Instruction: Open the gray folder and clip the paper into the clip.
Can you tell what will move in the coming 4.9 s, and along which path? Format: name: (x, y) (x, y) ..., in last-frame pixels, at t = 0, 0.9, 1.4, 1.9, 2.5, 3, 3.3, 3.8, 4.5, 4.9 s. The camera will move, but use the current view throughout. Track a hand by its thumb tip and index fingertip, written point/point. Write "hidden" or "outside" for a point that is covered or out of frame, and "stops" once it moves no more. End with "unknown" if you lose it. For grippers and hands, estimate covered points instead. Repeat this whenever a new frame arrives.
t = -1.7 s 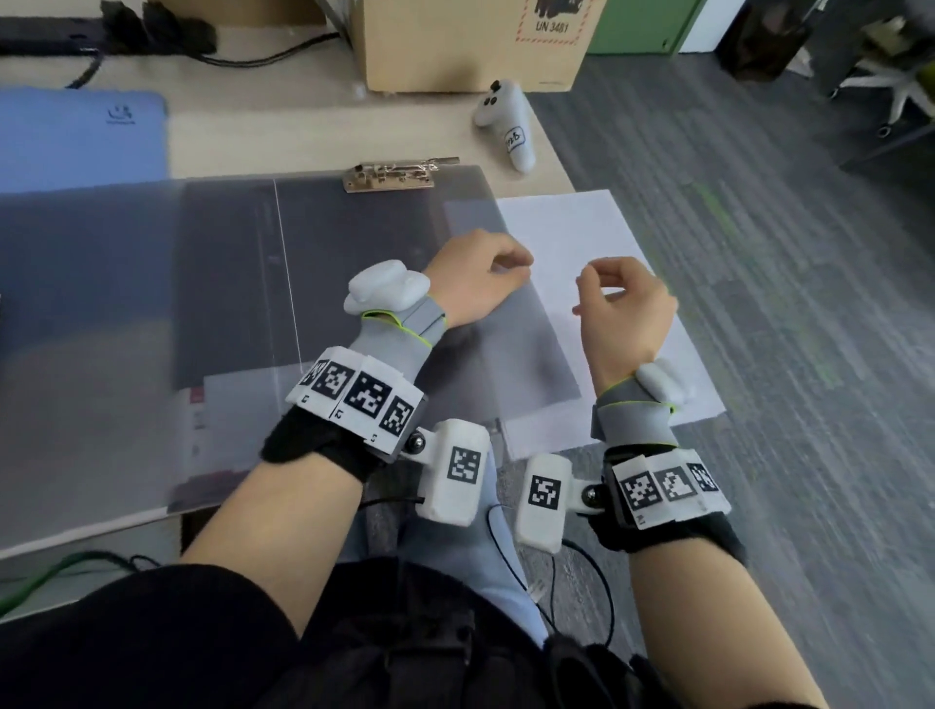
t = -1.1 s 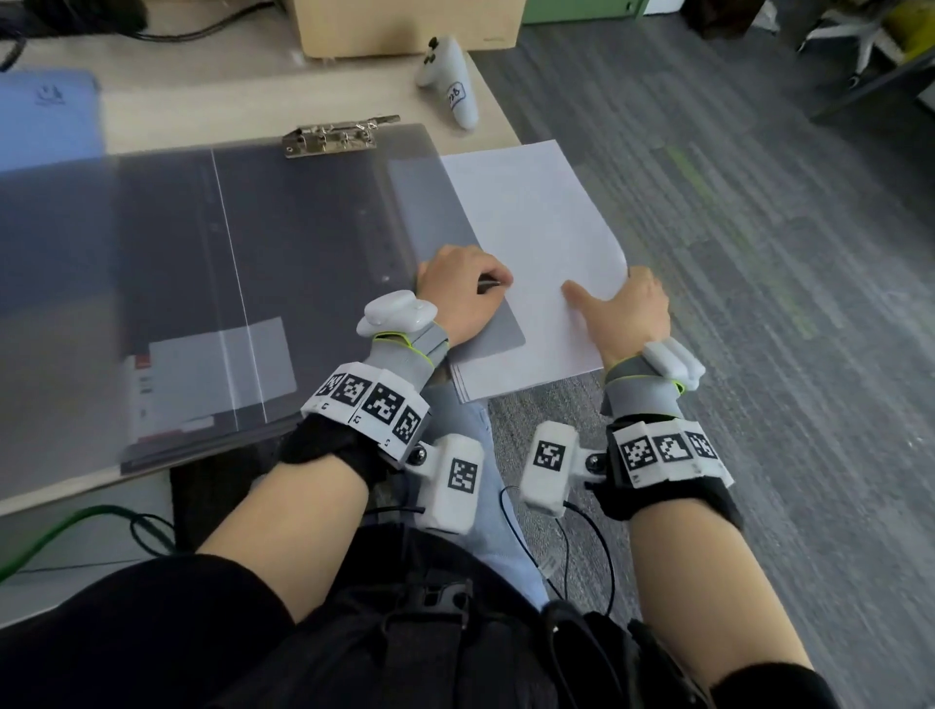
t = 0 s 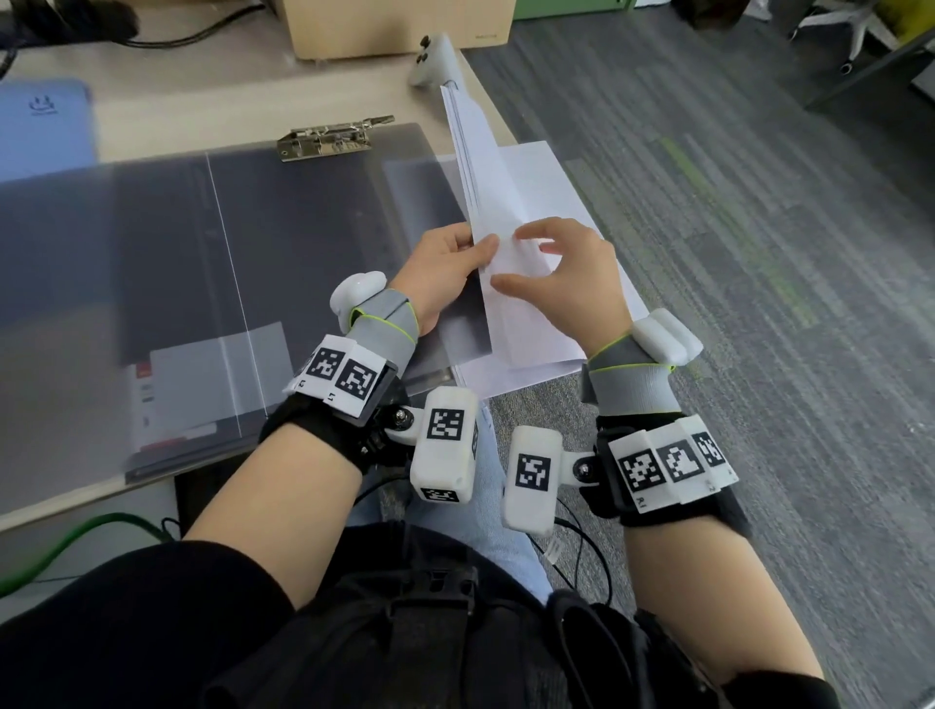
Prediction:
white paper sheets: (504, 249) (518, 256) (517, 251) (517, 252) (524, 235) (502, 111) (355, 40) (313, 42) (313, 124) (370, 280)
left hand: (493, 241)/(505, 240) (504, 249)/(480, 193) (506, 232)/(510, 231) (508, 242)/(511, 246) (505, 200)/(486, 218) (393, 213)/(395, 230) (283, 96)/(308, 130) (211, 79)/(213, 66) (135, 83)/(140, 55) (237, 224)/(247, 176)
right hand: (490, 272)/(514, 233) (551, 255)/(547, 243) (512, 261)/(531, 240) (538, 260)/(560, 234) (562, 278)/(580, 252) (642, 145)/(624, 99) (507, 92)/(511, 70) (391, 100)/(408, 84) (389, 120)/(407, 109) (460, 223)/(457, 188)

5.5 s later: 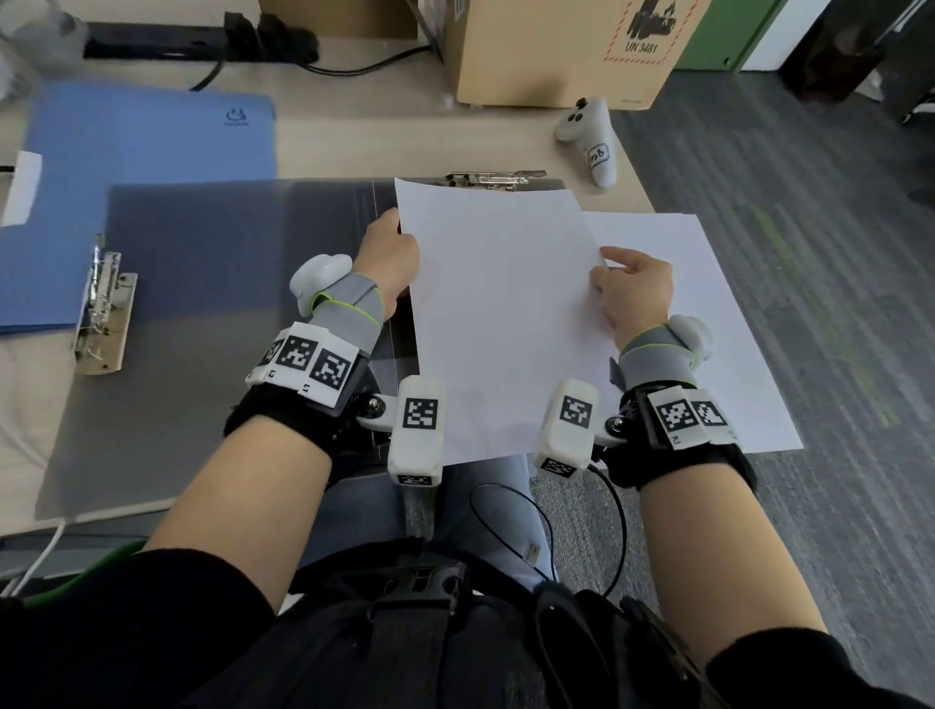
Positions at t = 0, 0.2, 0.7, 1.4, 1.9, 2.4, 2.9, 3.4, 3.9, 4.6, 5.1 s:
white paper sheets: (508, 314) (504, 308) (497, 308) (490, 312) (476, 309) (470, 313) (480, 330) (484, 334) (496, 301) stops
left hand: (404, 248)/(434, 228) (401, 245)/(431, 223) (402, 237)/(418, 235) (407, 236)/(390, 216) (408, 236)/(435, 196) (430, 222)/(437, 192) (430, 223)/(441, 193) (431, 223)/(442, 190) (433, 223)/(439, 193) (566, 290)/(557, 277) (670, 367)/(674, 352)
right hand: (597, 273)/(595, 248) (594, 269)/(591, 243) (586, 259)/(585, 240) (570, 242)/(569, 230) (497, 175)/(515, 191) (468, 130)/(455, 156) (437, 162)/(453, 183) (436, 172)/(466, 157) (467, 188)/(491, 167) (619, 281)/(602, 280) (700, 367)/(756, 354)

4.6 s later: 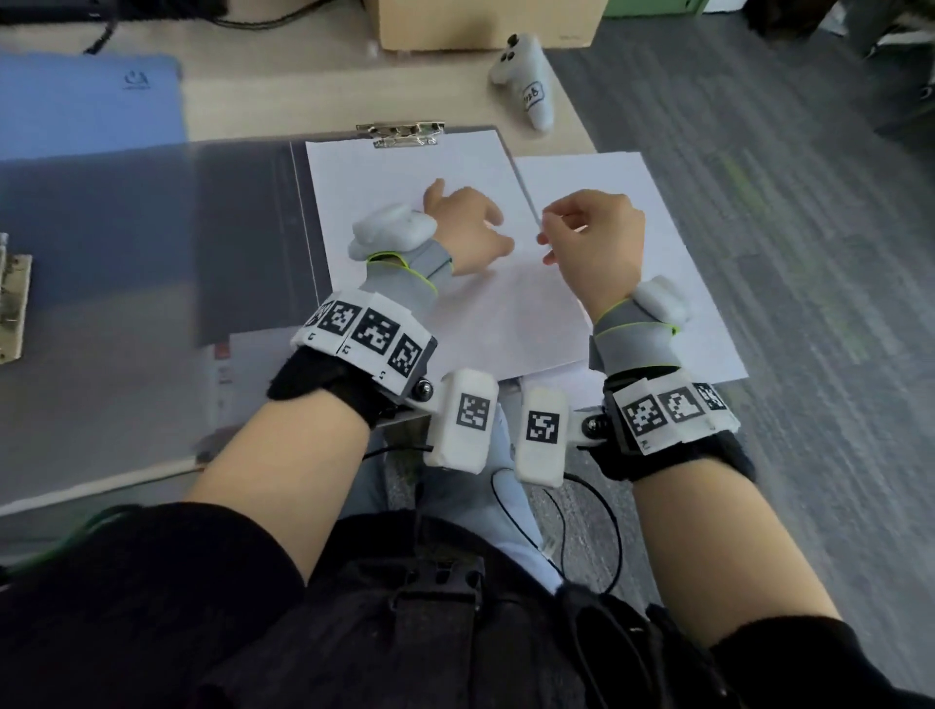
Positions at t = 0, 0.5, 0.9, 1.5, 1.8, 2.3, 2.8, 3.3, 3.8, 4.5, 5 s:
white paper sheets: (657, 263) (657, 263) (616, 263) (619, 257) (601, 253) (605, 256) (612, 257) (622, 258) (612, 241) (519, 96) (398, 57)
left hand: (503, 238)/(495, 227) (614, 310)/(619, 295) (587, 317)/(606, 299) (614, 288)/(611, 292) (628, 256)/(622, 279) (609, 255)/(617, 276) (619, 256)/(623, 273) (622, 268)/(605, 282) (608, 221)/(620, 249) (408, 86)/(418, 88) (244, 129)/(248, 110)
right hand: (554, 223)/(538, 224) (649, 309)/(705, 291) (662, 308)/(698, 276) (664, 281)/(682, 247) (622, 269)/(628, 237) (618, 272)/(631, 244) (629, 274)/(628, 248) (687, 260)/(684, 232) (661, 301)/(674, 273) (655, 150)/(654, 98) (435, 176)/(440, 158)

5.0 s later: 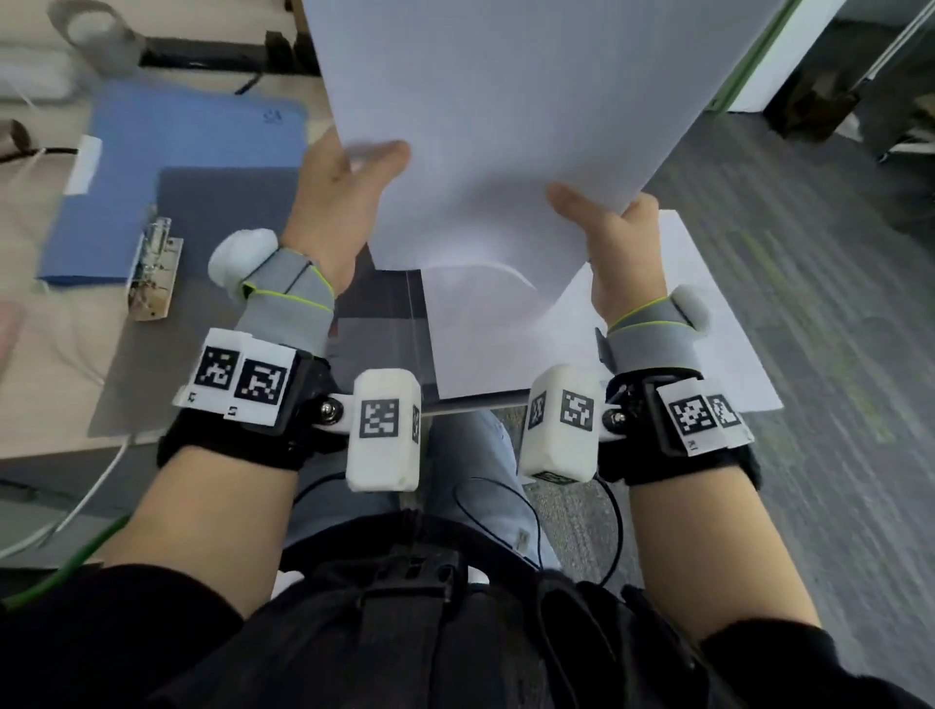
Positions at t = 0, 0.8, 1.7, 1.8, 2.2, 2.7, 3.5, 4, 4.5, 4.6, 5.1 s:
gray folder: (351, 300) (351, 300) (351, 300) (351, 300) (351, 300) (351, 300) (351, 300) (351, 300) (351, 300) (351, 300) (407, 221)
white paper sheets: (519, 110) (438, 157) (295, 263) (285, 263) (269, 268) (265, 269) (276, 287) (286, 286) stops
left hand: (416, 145)/(410, 134) (292, 93)/(336, 136) (133, 279)/(134, 269) (128, 288)/(147, 262) (150, 290)/(139, 270) (157, 299)/(153, 267) (161, 289)/(150, 261) (174, 286)/(167, 239) (184, 281)/(158, 230) (186, 253)/(152, 241) (103, 233)/(147, 261)
right hand: (546, 196)/(552, 183) (500, 177)/(505, 168) (349, 268)/(353, 254) (340, 270)/(349, 255) (328, 270)/(341, 260) (329, 262)/(345, 240) (309, 284)/(377, 216) (312, 286)/(391, 218) (312, 283)/(380, 252) stops

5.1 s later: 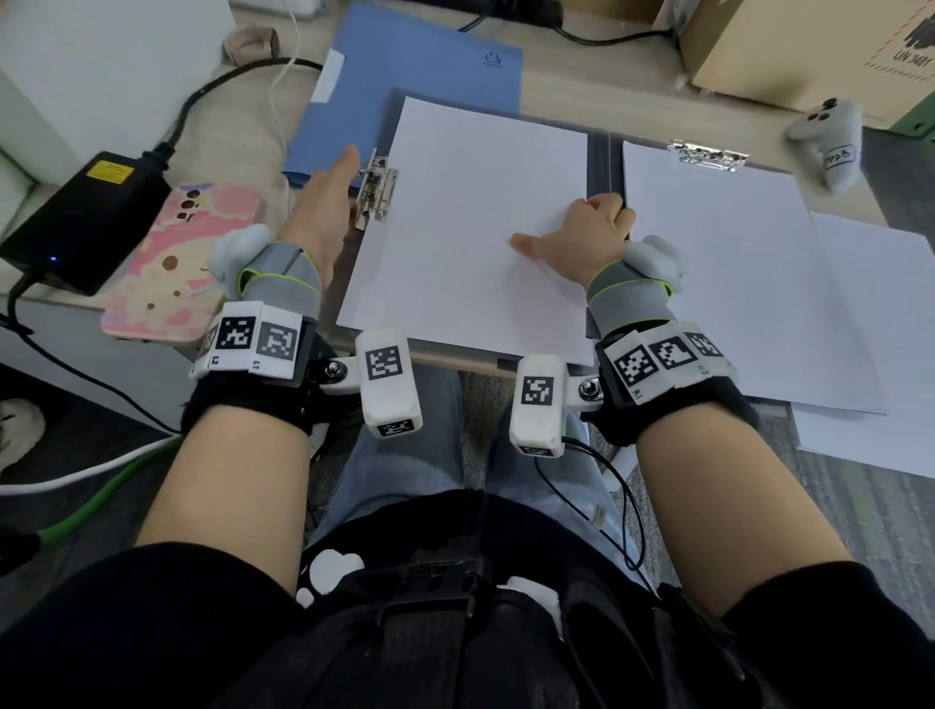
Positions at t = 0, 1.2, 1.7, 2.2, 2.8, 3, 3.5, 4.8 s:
gray folder: (606, 190) (612, 216) (640, 189) (828, 217) (766, 271) (766, 271) (741, 262) (474, 109)
white paper sheets: (479, 231) (488, 200) hidden hidden hidden hidden hidden hidden
left hand: (357, 143)/(365, 181) (366, 167)/(384, 185) (605, 83)/(642, 53) (725, 242)/(740, 217) (677, 261)/(672, 235) (645, 254)/(612, 219) (687, 272)/(653, 250) (383, 116)/(371, 121)
right hand: (513, 233)/(573, 219) (499, 241)/(556, 206) (611, 159)/(588, 171) (865, 278)/(887, 278) outside outside (819, 306)/(855, 291) (550, 125)/(558, 135)

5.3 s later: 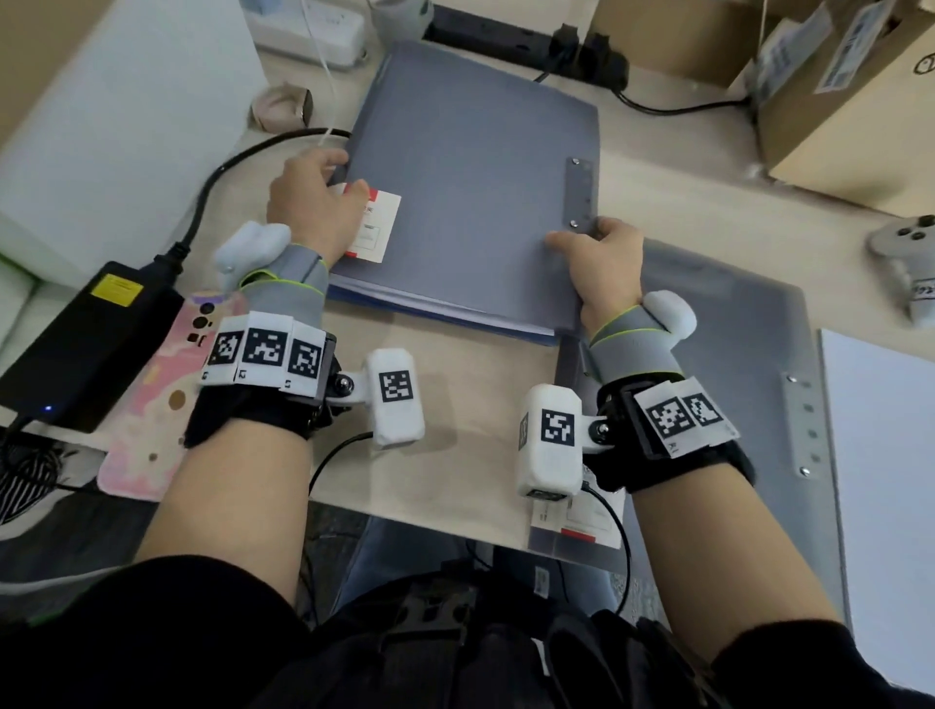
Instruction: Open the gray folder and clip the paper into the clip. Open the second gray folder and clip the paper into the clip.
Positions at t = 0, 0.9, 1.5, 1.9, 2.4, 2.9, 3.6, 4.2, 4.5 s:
gray folder: (723, 373) (723, 373) (723, 373) (723, 373) (820, 548) (922, 626) (634, 473) (554, 407) (539, 398)
left hand: (361, 180)/(350, 155) (463, 220)/(448, 192) (613, 359)/(611, 334) (625, 389)/(627, 358) (645, 387)/(647, 360) (659, 391)/(654, 363) (608, 342)/(641, 344) (275, 254)/(324, 271) (277, 312)/(305, 323)
right hand: (538, 235)/(549, 227) (628, 275)/(621, 276) (773, 398)/(767, 377) (809, 460)/(819, 441) (886, 519)/(882, 516) outside (699, 317)/(681, 215) (391, 310)/(401, 264) (377, 320)/(392, 276)

